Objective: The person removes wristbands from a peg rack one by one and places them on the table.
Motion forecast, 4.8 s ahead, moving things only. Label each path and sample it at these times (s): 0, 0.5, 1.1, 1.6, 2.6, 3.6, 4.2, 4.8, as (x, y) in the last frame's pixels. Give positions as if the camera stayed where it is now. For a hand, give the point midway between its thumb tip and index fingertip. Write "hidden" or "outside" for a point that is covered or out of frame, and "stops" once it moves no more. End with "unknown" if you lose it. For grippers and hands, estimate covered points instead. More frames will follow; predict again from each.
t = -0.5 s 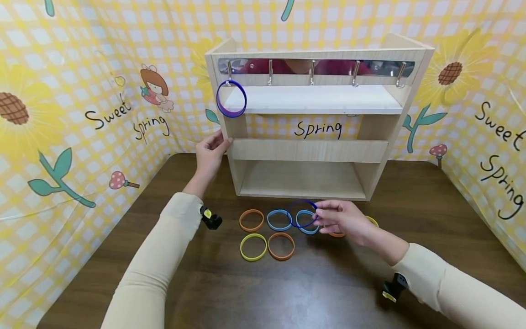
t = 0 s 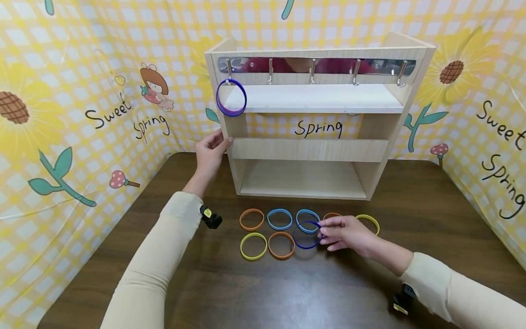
dark blue wristband: (307, 235) (310, 245) stops
right hand: (310, 226) (312, 236) (311, 239) (311, 239) (304, 209) (259, 147) (235, 121) (231, 112)

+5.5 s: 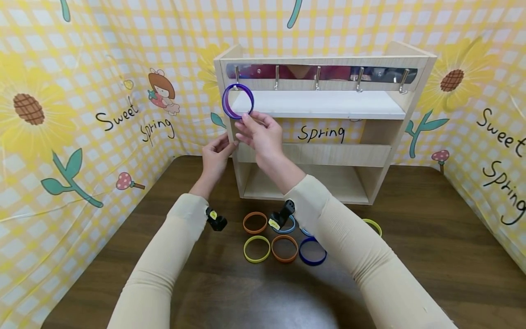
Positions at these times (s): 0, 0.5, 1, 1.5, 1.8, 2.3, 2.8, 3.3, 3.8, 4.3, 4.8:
dark blue wristband: (238, 101) (239, 96) (248, 106) (277, 134) (297, 151) (322, 177) (335, 208) (340, 230) (344, 245) (344, 254) (344, 256)
right hand: (237, 114) (240, 108) (252, 115) (282, 139) (302, 153) (325, 178) (338, 208) (342, 227) (345, 242) (346, 248) (345, 250)

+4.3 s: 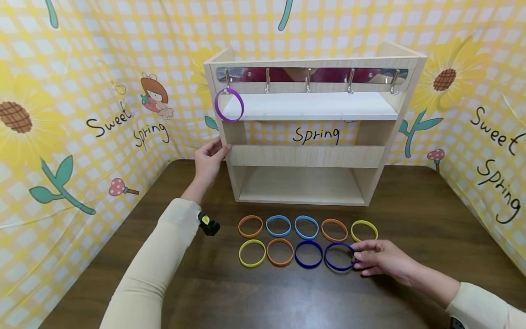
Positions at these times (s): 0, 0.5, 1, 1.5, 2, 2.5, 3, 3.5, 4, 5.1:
right hand: (342, 250) (341, 252) (342, 253) (333, 231) (305, 197) (283, 165) (259, 139) (240, 122) (231, 116) (230, 109)

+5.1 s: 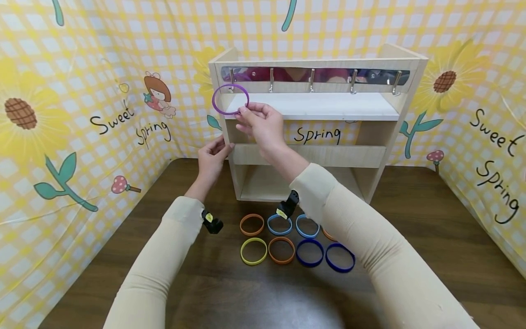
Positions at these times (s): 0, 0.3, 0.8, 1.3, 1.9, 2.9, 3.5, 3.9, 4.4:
purple wristband: (230, 99) (232, 99) (258, 103) (284, 130) (319, 173) (366, 227) (375, 254) (377, 261) (377, 260)
right hand: (234, 108) (237, 108) (263, 110) (289, 135) (322, 174) (369, 225) (379, 246) (379, 251) (376, 252)

